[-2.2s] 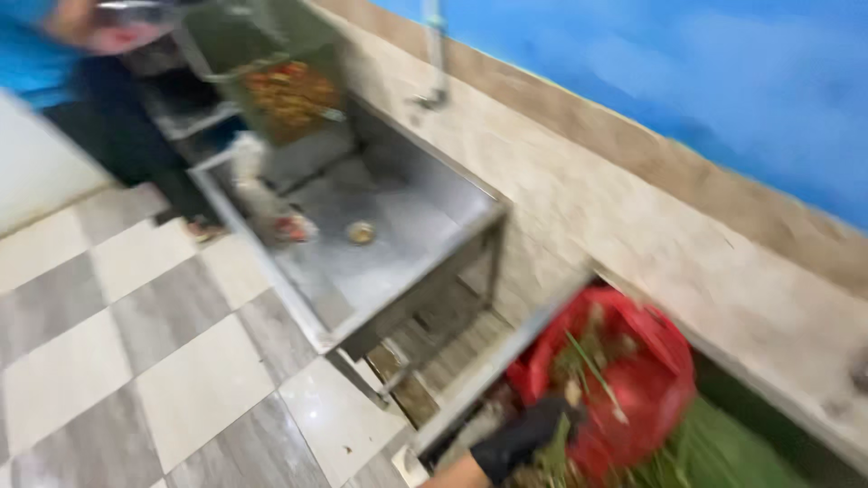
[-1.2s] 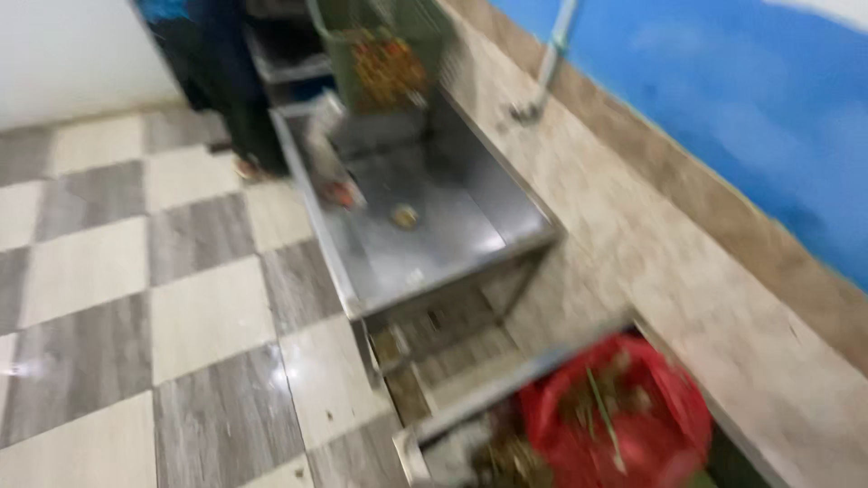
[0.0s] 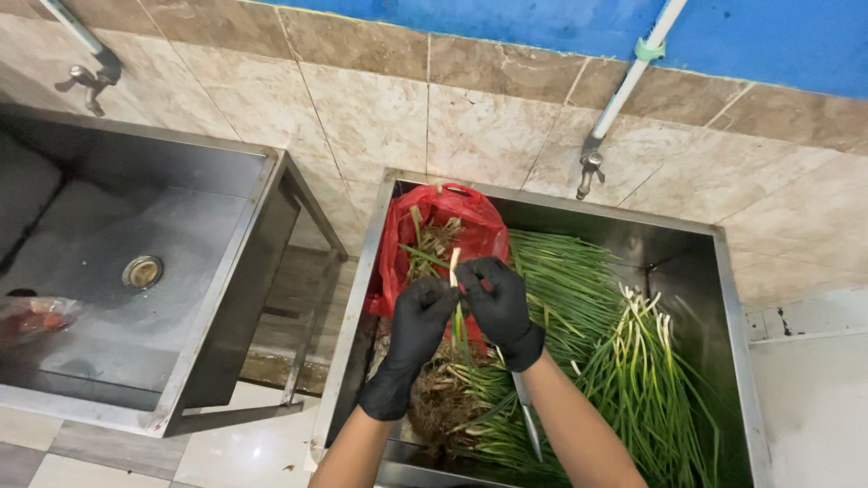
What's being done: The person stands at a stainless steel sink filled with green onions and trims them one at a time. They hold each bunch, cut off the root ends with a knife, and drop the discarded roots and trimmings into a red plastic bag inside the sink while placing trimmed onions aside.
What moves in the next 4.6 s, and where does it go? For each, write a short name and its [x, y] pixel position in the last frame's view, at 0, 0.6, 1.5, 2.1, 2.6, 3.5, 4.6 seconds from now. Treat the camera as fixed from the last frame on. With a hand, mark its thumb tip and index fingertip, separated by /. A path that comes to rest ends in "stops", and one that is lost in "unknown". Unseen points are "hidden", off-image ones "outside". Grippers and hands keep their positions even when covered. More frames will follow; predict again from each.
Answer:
steel kitchen knife: [525, 407] [525, 407] [525, 407] [525, 407] [529, 334] [542, 310] [478, 289]
small bunch of green onions: [457, 301] [424, 282] [413, 294] [633, 364] hidden hidden hidden
small bunch of green onions: hidden hidden hidden hidden [434, 388] [450, 306] [420, 326]
left hand: [452, 293]/[454, 298] [416, 272]/[419, 279] [400, 267]/[408, 264] [414, 342]/[410, 330] [456, 401]/[448, 382] [466, 309]/[450, 280] [435, 320]/[429, 335]
right hand: [464, 276]/[464, 272] [444, 302]/[443, 282] [447, 294]/[417, 307] [613, 398]/[615, 397] [509, 412]/[520, 394] [546, 365]/[547, 358] [500, 314]/[514, 324]

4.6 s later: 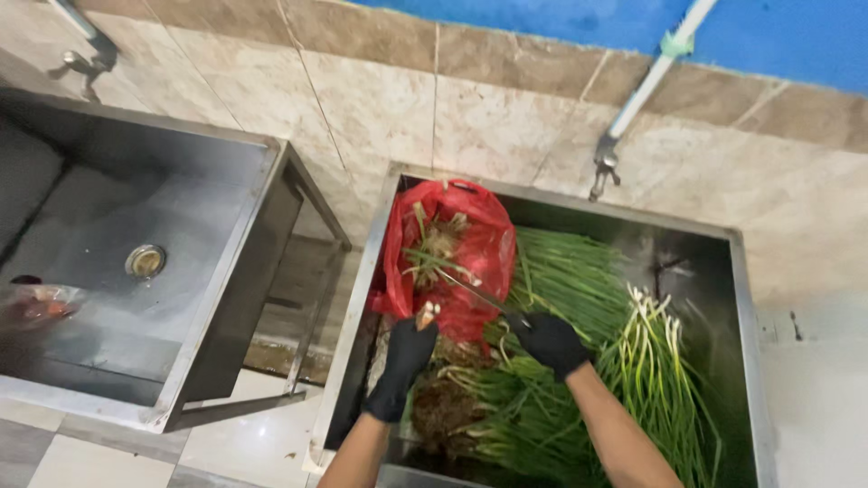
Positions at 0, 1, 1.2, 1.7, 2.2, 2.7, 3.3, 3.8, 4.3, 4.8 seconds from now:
steel kitchen knife: [483, 296] [529, 434] stops
small bunch of green onions: [423, 325] [440, 348] [409, 348] [431, 330] [408, 334] [408, 321] [410, 337] [429, 330] [432, 290] [423, 305]
single green onion: hidden [462, 306] [469, 316] [469, 310] [433, 310] [424, 303] [422, 293] [458, 273] [432, 256] [426, 272]
left hand: [438, 320]/[432, 335] [450, 323]/[461, 330] [407, 306]/[427, 300] [469, 281]/[471, 271] [434, 284]/[439, 271] [430, 283]/[431, 283] [421, 285]/[423, 280] [460, 285]/[462, 286] [438, 262]/[435, 259] [416, 255]/[421, 268]
right hand: [505, 316]/[519, 325] [467, 309]/[465, 306] [486, 271]/[495, 270] [474, 241]/[475, 247] [441, 265]/[433, 262] [467, 213]/[463, 222] [435, 264]/[433, 263] [463, 241]/[445, 229] [451, 315]/[455, 310] [461, 338]/[460, 339]

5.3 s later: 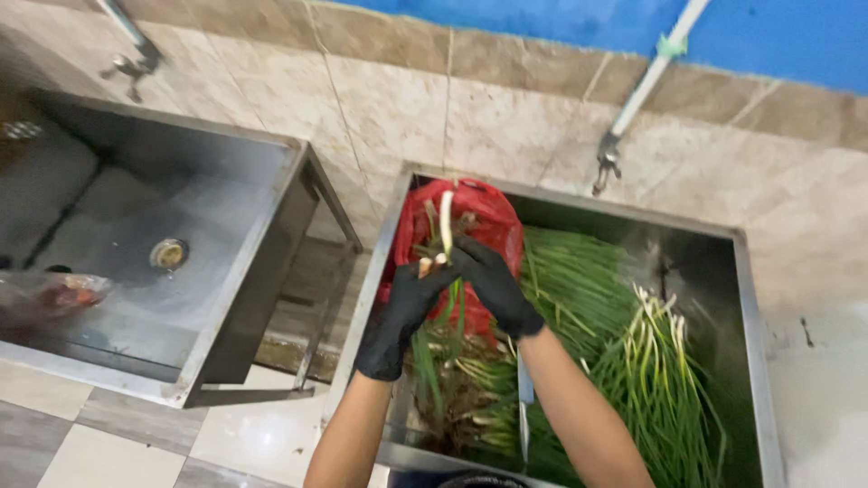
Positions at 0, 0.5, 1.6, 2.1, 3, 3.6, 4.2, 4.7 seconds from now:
small bunch of green onions: [427, 325] [438, 349] [429, 293] [462, 304] [478, 294] [468, 278] [428, 272] [373, 311]
single green onion: [450, 264] [580, 230] hidden hidden hidden hidden hidden hidden
left hand: [454, 265]/[450, 273] [460, 309]/[478, 311] [443, 230]/[454, 245] [464, 262]/[475, 266] [474, 253]/[486, 250] [470, 252]/[462, 265] [440, 269]/[437, 263] [370, 282]/[381, 278]
right hand: [458, 254]/[449, 246] [609, 177]/[585, 165] [492, 293]/[498, 291] [499, 274]/[501, 258] [492, 237]/[491, 249] [488, 249]/[488, 251] [503, 204]/[500, 219] [470, 208]/[486, 188]

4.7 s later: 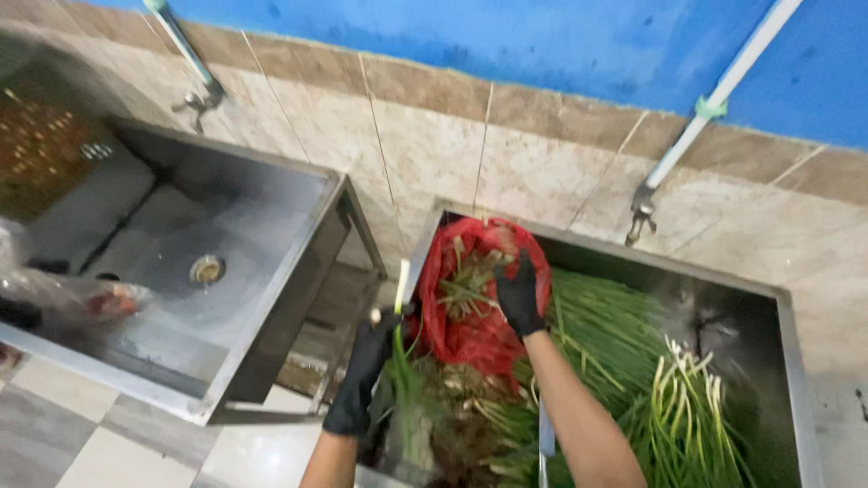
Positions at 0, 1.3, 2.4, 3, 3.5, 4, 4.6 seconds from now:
small bunch of green onions: [399, 346] [403, 303] [451, 312] [474, 332] [508, 343] [502, 319] [486, 335]
left hand: [398, 316]/[409, 313] [394, 275]/[396, 284] [448, 277]/[448, 284] [486, 323]/[482, 326] [512, 323]/[529, 323] [524, 324]/[535, 297] [491, 342]/[497, 315]
right hand: [501, 250]/[518, 232] [503, 359]/[482, 365] [548, 408]/[533, 409] [475, 353]/[479, 316] [560, 413]/[568, 385] [518, 336]/[536, 315] [566, 273]/[563, 276]

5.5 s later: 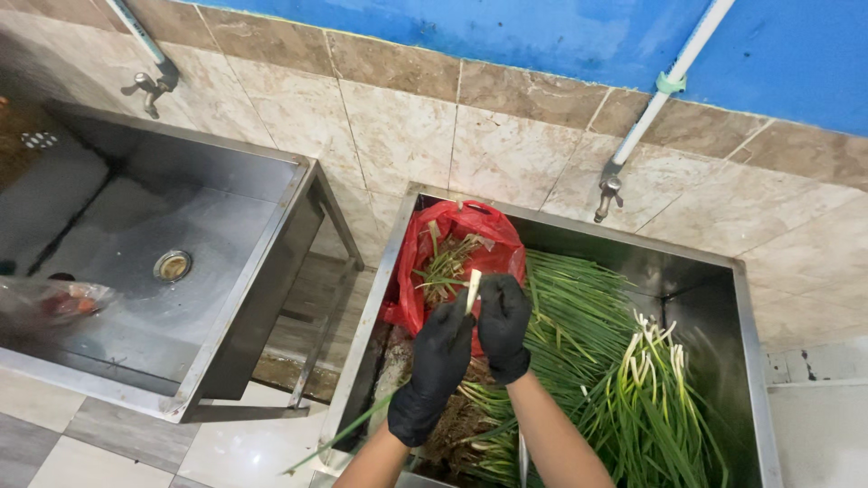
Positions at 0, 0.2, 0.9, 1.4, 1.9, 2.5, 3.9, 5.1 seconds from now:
steel kitchen knife: [522, 458] [522, 458] [522, 458] [522, 458] [522, 458] [522, 458] [551, 342] [517, 380]
small bunch of green onions: [464, 314] [457, 320] [438, 264] [443, 258] [451, 253] [669, 403] hidden hidden
small bunch of green onions: hidden hidden hidden hidden hidden hidden [473, 346] [435, 361]
left hand: [468, 323]/[467, 297] [464, 320]/[467, 303] [409, 227]/[404, 215] [406, 218]/[398, 207] [430, 232]/[427, 214] [438, 388]/[440, 378] [477, 338]/[484, 335] [447, 332]/[460, 333]
right hand: [490, 282]/[483, 285] [521, 244]/[513, 254] [487, 298]/[452, 300] [512, 319]/[479, 320] [492, 344]/[516, 299] [699, 436]/[717, 437] [550, 388]/[547, 386] [517, 387]/[529, 378]

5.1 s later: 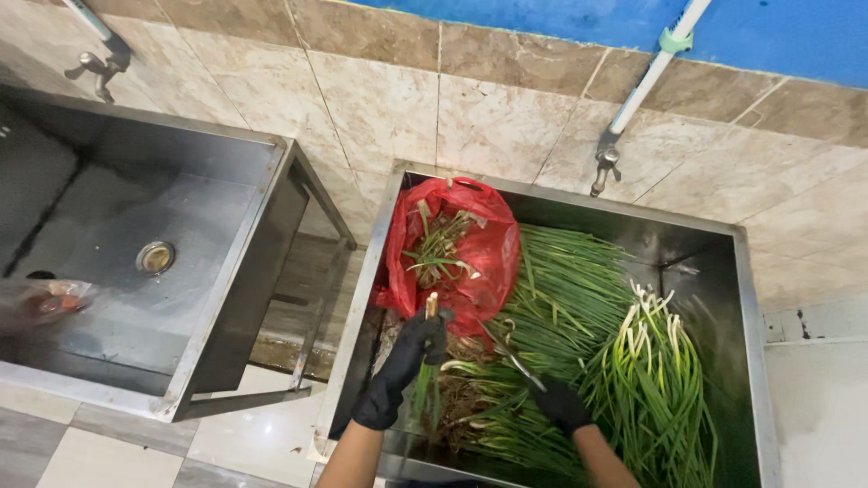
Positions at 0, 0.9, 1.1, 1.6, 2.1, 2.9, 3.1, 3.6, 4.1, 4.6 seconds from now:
steel kitchen knife: [513, 359] [514, 388] stops
small bunch of green onions: [429, 346] [462, 323] [464, 309] [430, 302] [426, 320] [433, 322] [418, 333] [417, 338] [418, 338] [434, 278]
left hand: [440, 316]/[453, 316] [453, 317]/[469, 306] [457, 306]/[467, 298] [433, 304]/[437, 306] [430, 309]/[439, 318] [432, 320]/[445, 318] [410, 320]/[432, 319] [409, 324]/[428, 329] [415, 319]/[441, 322] [428, 262]/[443, 264]
right hand: [513, 365]/[525, 355] [483, 280]/[480, 277] [472, 273]/[480, 277] [463, 251]/[462, 242] [453, 241]/[449, 240] [480, 202]/[477, 216] [442, 225]/[440, 219] [464, 219]/[462, 216] [470, 220]/[470, 224] [431, 254]/[421, 256]

